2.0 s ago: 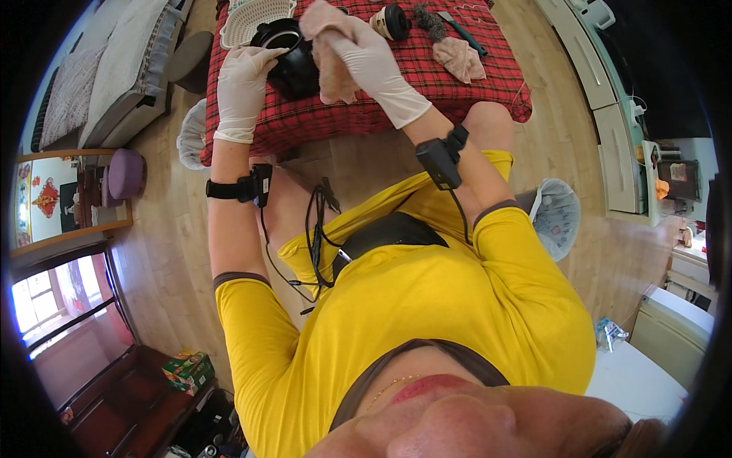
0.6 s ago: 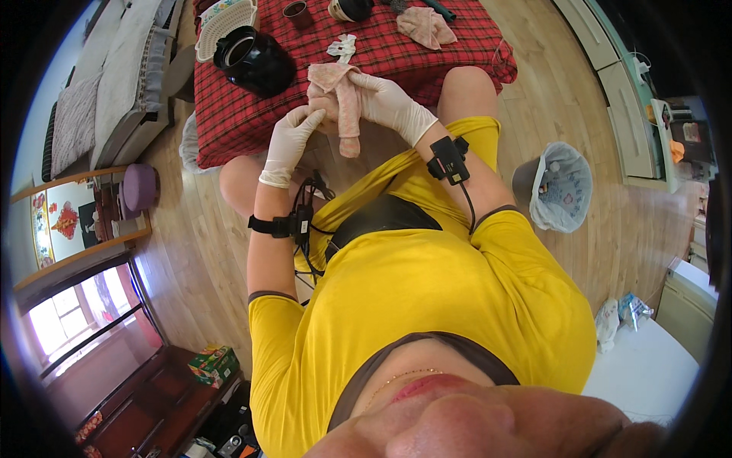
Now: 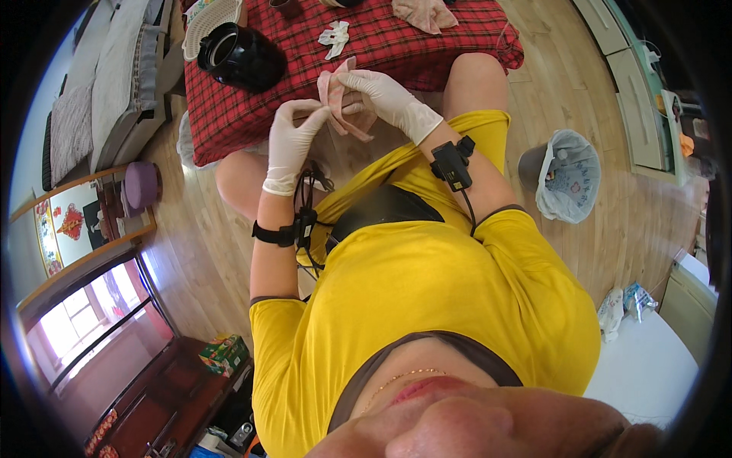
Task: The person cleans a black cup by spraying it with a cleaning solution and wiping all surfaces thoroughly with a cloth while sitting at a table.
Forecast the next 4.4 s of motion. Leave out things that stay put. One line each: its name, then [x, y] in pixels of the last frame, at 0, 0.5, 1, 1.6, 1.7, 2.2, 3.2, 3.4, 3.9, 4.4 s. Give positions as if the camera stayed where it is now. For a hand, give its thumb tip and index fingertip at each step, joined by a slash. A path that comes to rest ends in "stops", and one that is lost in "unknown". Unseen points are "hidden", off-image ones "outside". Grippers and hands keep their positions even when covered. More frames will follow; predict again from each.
pink striped cloth: [339, 98] [330, 104] [337, 101] [351, 116] [348, 117] [332, 111] [322, 56] [236, 50] [279, 68] [255, 46]
left hand: [319, 108]/[312, 104] [269, 111]/[275, 112] [305, 116]/[308, 115] [308, 116]/[316, 109] [317, 120]/[323, 110] [307, 107]/[314, 103] [221, 63]/[224, 55] stops
right hand: [344, 71]/[333, 82] [372, 51]/[353, 55] [351, 70]/[353, 70] [337, 94]/[329, 97] [337, 92]/[327, 96] [328, 112]/[322, 104] [324, 58]/[313, 41] [247, 55]/[228, 47] [285, 88]/[276, 84] [247, 58]/[243, 37]

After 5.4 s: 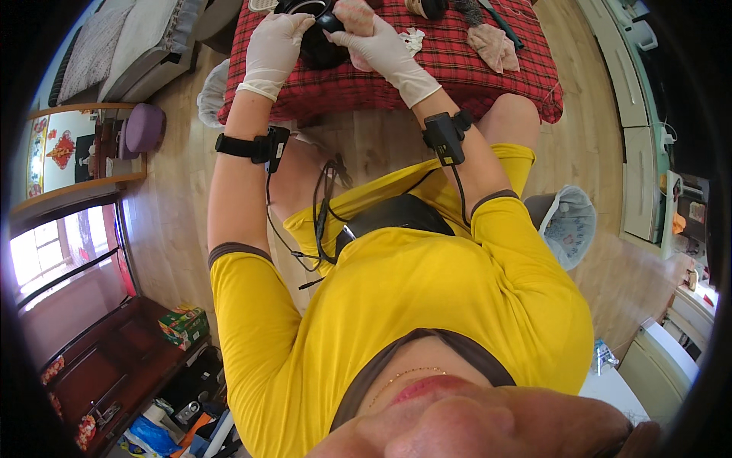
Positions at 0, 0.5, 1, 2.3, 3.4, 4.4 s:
black cup with handle: [316, 34] [314, 32] [316, 26] [331, 51] [333, 47] [334, 64]
pink striped cloth: [356, 23] [350, 31] [306, 65] [306, 76] [308, 84] [320, 19]
left hand: [313, 20]/[311, 16] [308, 22]/[307, 18] [284, 27]/[282, 32] [329, 95]/[324, 83] [329, 99]/[325, 78] [335, 100]/[327, 81]
right hand: [331, 37]/[336, 23] [325, 51]/[330, 49] [319, 72]/[321, 66] [301, 82]/[296, 58] [321, 97]/[294, 70] [331, 18]/[326, 26]

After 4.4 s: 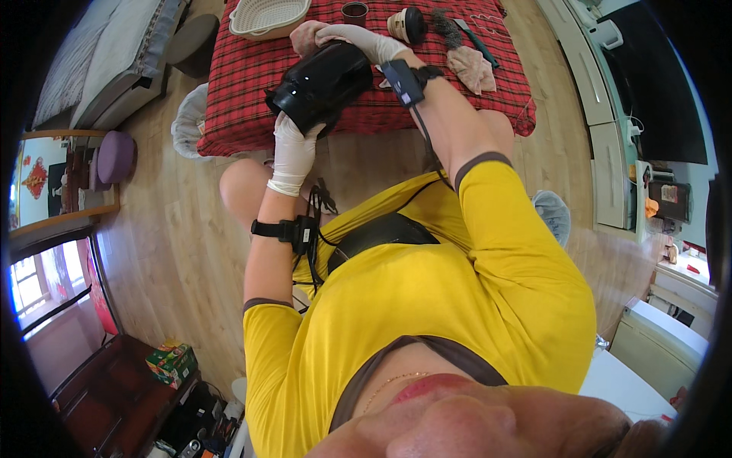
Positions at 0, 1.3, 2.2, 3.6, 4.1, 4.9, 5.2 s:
black cup with handle: [321, 86] [340, 131] [328, 127] [328, 122] [319, 135] [272, 116] [284, 103]
pink striped cloth: [307, 38] [402, 100] [388, 106] [412, 65] [339, 125] [351, 126] [336, 146]
left hand: [321, 124]/[314, 104] [295, 141]/[329, 123] [263, 144]/[318, 119] [264, 155]/[311, 125] [273, 152]/[308, 122] [249, 164]/[265, 127] [249, 158]/[270, 122]
right hand: [318, 37]/[313, 46] [402, 104]/[373, 90] [403, 113]/[389, 95] [404, 57]/[394, 45] [349, 116]/[328, 104] [365, 124]/[349, 122] [351, 153]/[342, 139]

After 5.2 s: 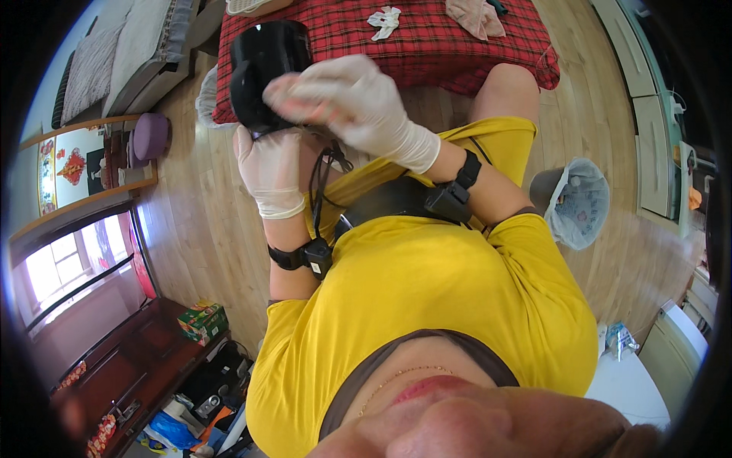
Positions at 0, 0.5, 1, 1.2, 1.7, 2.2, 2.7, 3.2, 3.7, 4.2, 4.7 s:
black cup with handle: [265, 71] [255, 86] [257, 99] [241, 85] [278, 29] [263, 30] [261, 27] [261, 27] [258, 25] [268, 23] [271, 27]
pink striped cloth: [300, 100] [334, 89] [329, 105] [320, 152] [357, 121] [362, 121] [365, 115] [372, 93] [260, 30] [338, 9] [336, 30]
left hand: [239, 123]/[253, 90] [236, 134]/[241, 104] [288, 119]/[269, 83] [227, 117]/[232, 94] [292, 48]/[256, 44] [279, 42]/[245, 35] [208, 49]/[219, 49] [232, 60]/[218, 56] [253, 55]/[235, 45] [289, 53]/[265, 41] [208, 84]/[229, 72]
right hand: [321, 105]/[299, 92] [339, 92]/[330, 84] [317, 86]/[308, 72] [307, 155]/[296, 154] [347, 120]/[342, 120] [352, 121]/[348, 123] [359, 109]/[349, 107] [369, 82]/[357, 79] [281, 30]/[261, 23] outside [338, 18]/[333, 12]

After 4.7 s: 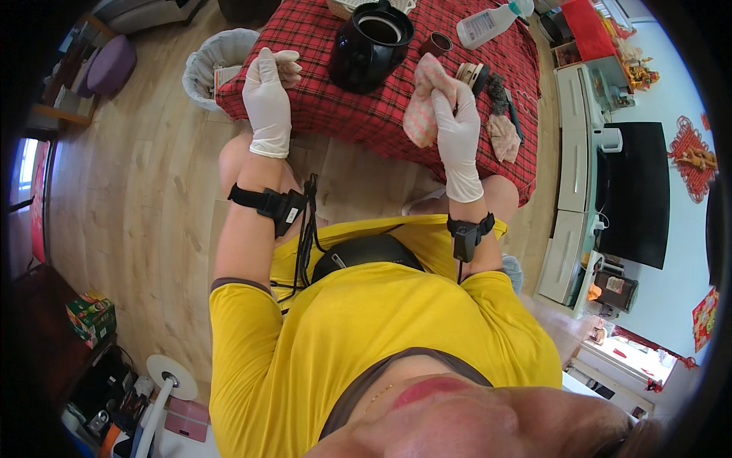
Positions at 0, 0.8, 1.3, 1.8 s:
black cup with handle: [371, 48] [371, 48] [364, 39] [351, 25]
pink striped cloth: [427, 100] [376, 112] [375, 92] [391, 60]
right hand: [437, 92]/[436, 83] [373, 92]/[387, 75] [371, 74]/[377, 67] [389, 39]/[390, 30]

